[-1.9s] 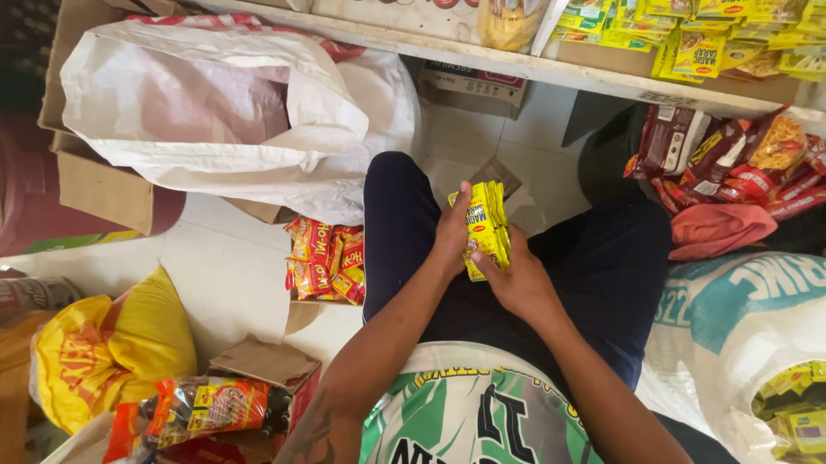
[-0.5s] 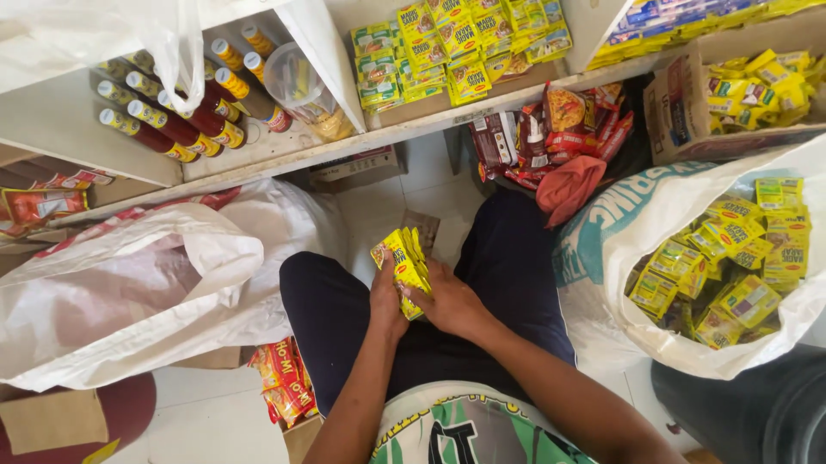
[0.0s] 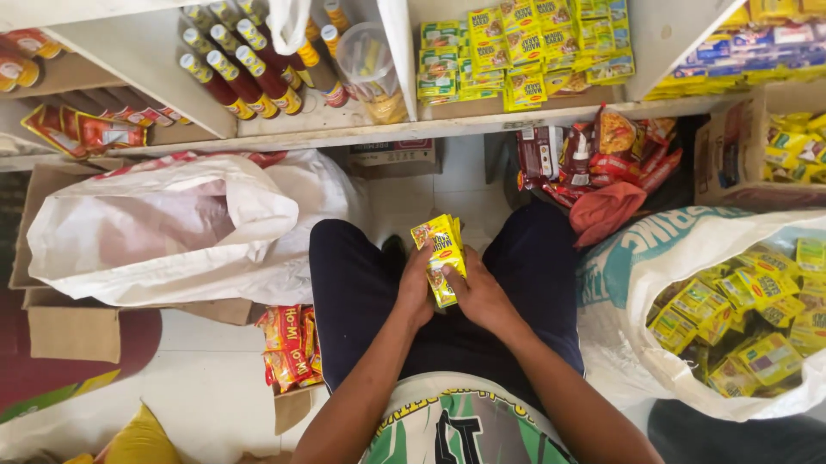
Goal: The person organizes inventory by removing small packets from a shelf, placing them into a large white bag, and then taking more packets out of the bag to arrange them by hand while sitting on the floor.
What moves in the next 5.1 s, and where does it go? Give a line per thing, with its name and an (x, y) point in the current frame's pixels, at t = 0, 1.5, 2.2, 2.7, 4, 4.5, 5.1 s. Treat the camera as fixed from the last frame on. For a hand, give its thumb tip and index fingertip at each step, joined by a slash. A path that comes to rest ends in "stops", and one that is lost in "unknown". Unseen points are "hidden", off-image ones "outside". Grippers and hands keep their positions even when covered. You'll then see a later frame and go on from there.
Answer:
folded bundle of yellow Magic Sarap sachets: (441, 258) (450, 82) (446, 100) hidden (472, 28) stops
left hand: (426, 239)/(441, 233) (443, 54)/(438, 50) (450, 72)/(440, 60) (455, 72)/(443, 61) (442, 248)/(436, 232) (446, 241)/(435, 232) (454, 241)/(445, 235)
right hand: (446, 269)/(457, 247) (489, 185)/(474, 190) (483, 186)/(474, 187) (480, 185)/(471, 187) (502, 199)/(495, 194) (757, 261)/(767, 264) (684, 284)/(734, 293)

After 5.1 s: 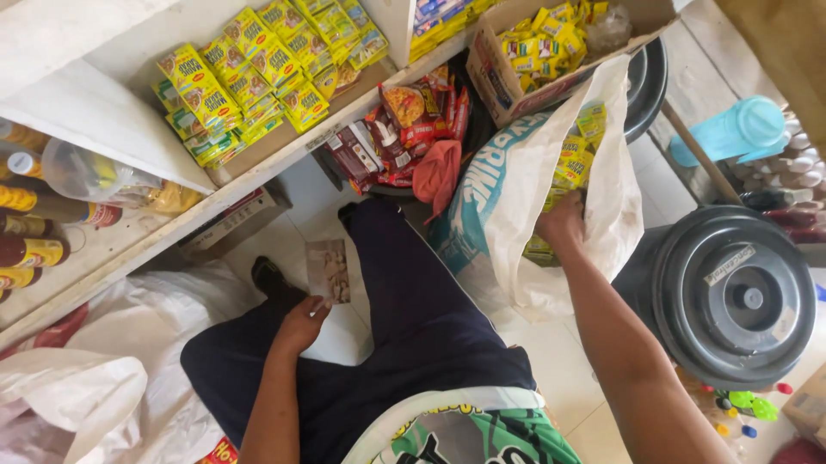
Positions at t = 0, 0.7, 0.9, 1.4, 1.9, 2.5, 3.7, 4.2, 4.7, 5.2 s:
strip of yellow Magic Sarap sachets: (558, 206) (680, 152) (493, 167) (334, 339) (337, 328) (340, 327) (289, 325) (290, 324) (282, 329) (292, 312)
left hand: (328, 303)/(319, 296) (332, 298)/(329, 287) (332, 295)/(325, 279) (270, 329)/(256, 293) (309, 355)/(274, 283) (238, 299)/(276, 275) (224, 301)/(227, 287) (233, 301)/(239, 287) (233, 301)/(267, 277) (284, 297)/(313, 280)
right hand: (534, 210)/(571, 195) (705, 156)/(726, 111) (523, 190)/(506, 142) (319, 309)/(302, 328) (320, 291)/(309, 305) (315, 324)/(315, 334) (312, 361)/(301, 355) (319, 337)/(300, 329) (307, 334)/(282, 327) (294, 302)/(282, 295)

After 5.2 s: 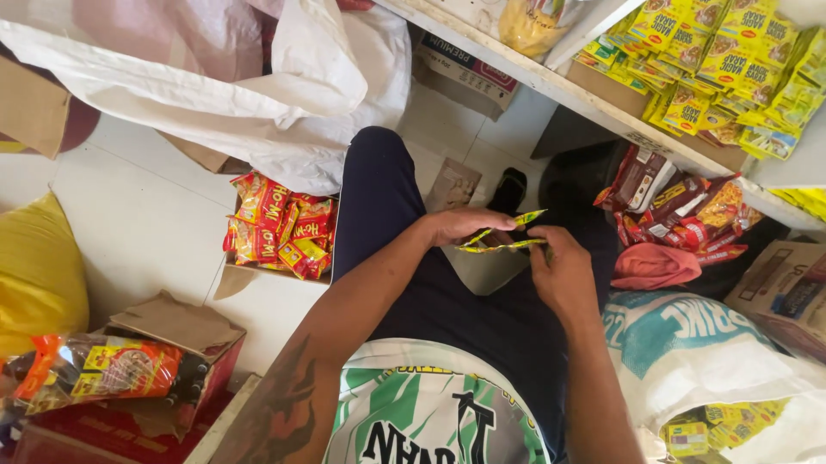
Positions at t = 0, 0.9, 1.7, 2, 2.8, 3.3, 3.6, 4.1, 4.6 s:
strip of yellow Magic Sarap sachets: (503, 238) (519, 234) (507, 230) (511, 231) (509, 234) (534, 217) (521, 205) (500, 179) (497, 178)
left hand: (513, 224)/(522, 234) (512, 235)/(524, 245) (511, 225)/(521, 241) (515, 212)/(537, 223) (519, 208)/(536, 245) (507, 196)/(527, 201) (508, 197)/(509, 190) (489, 173)/(496, 168) (492, 169)/(496, 177)
right hand: (534, 245)/(535, 231) (570, 234)/(586, 211) (538, 246)/(538, 220) (530, 249)/(532, 224) (533, 226)/(554, 195) (562, 218)/(564, 219) (542, 222)/(545, 215) (486, 207)/(487, 207) (485, 207)/(487, 209)

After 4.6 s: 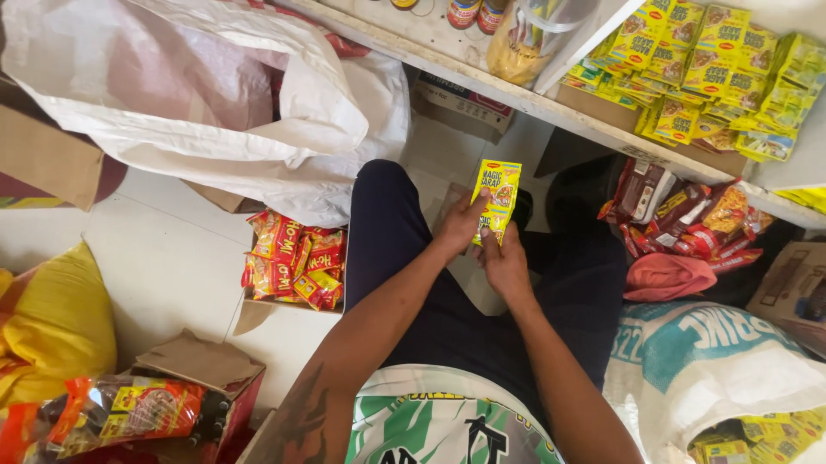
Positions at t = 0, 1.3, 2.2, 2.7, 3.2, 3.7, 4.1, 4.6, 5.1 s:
strip of yellow Magic Sarap sachets: (493, 201) (492, 213) (505, 224) (513, 225) (512, 214) (510, 207) (501, 198) (506, 206) (504, 204)
left hand: (488, 192)/(493, 200) (486, 210)/(486, 210) (508, 221)/(489, 218) (514, 220)/(501, 211) (513, 221)/(494, 199) (516, 214)/(505, 202) (503, 209)/(485, 196) (512, 216)/(498, 203) (510, 210)/(493, 191)
right hand: (483, 229)/(486, 231) (487, 236)/(507, 223) (507, 248)/(504, 238) (506, 244)/(503, 233) (507, 237)/(509, 225) (504, 229)/(505, 218) (503, 218)/(500, 214) (509, 215)/(512, 204) (506, 215)/(502, 203)

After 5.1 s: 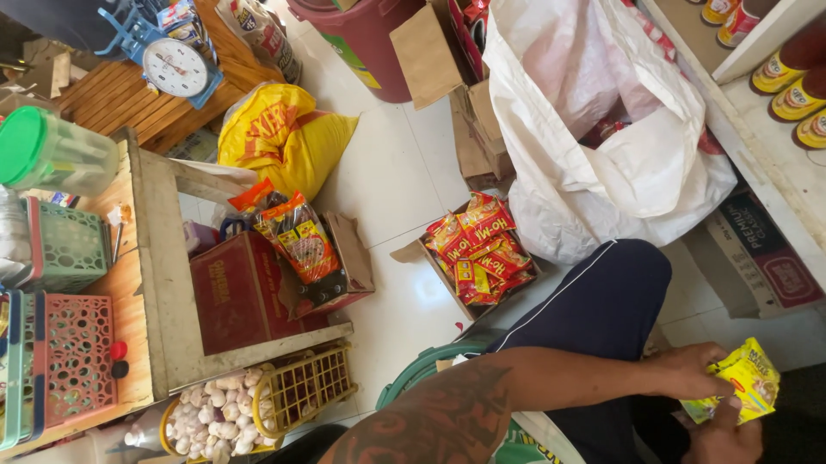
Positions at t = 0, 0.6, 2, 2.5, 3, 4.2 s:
strip of yellow Magic Sarap sachets: (734, 384) (707, 366) (725, 401) (715, 401) (731, 406) outside
left hand: (737, 395)/(726, 363) (714, 372)/(723, 361) (708, 388)/(701, 387) (698, 393)/(703, 384) (711, 388)/(712, 384) (709, 364)/(702, 380)
right hand: (733, 394)/(734, 381) (692, 382)/(693, 378) (706, 403)/(701, 404) (693, 406)/(707, 405) (699, 410)/(694, 409) outside

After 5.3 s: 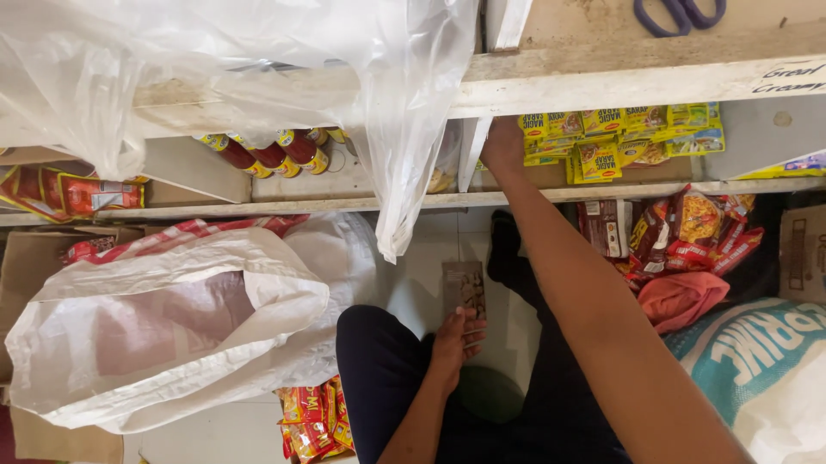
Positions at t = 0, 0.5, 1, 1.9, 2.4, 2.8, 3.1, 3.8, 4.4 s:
strip of yellow Magic Sarap sachets: hidden hidden hidden (497, 127) (507, 103) stops
left hand: (459, 309)/(475, 314) (462, 307)/(477, 313) (468, 309)/(479, 314) (472, 310)/(477, 314) (476, 309)/(482, 312) (486, 313)/(486, 315) (488, 312)/(487, 312) (488, 316)/(483, 311) (492, 319)/(487, 316)
right hand: (477, 124)/(487, 116) (489, 120)/(503, 110) (487, 131)/(494, 118) (479, 153)/(490, 123) (521, 209)/(523, 195) (534, 300)/(535, 288) (585, 333)/(582, 318) (760, 377)/(758, 363) (714, 358)/(730, 350)

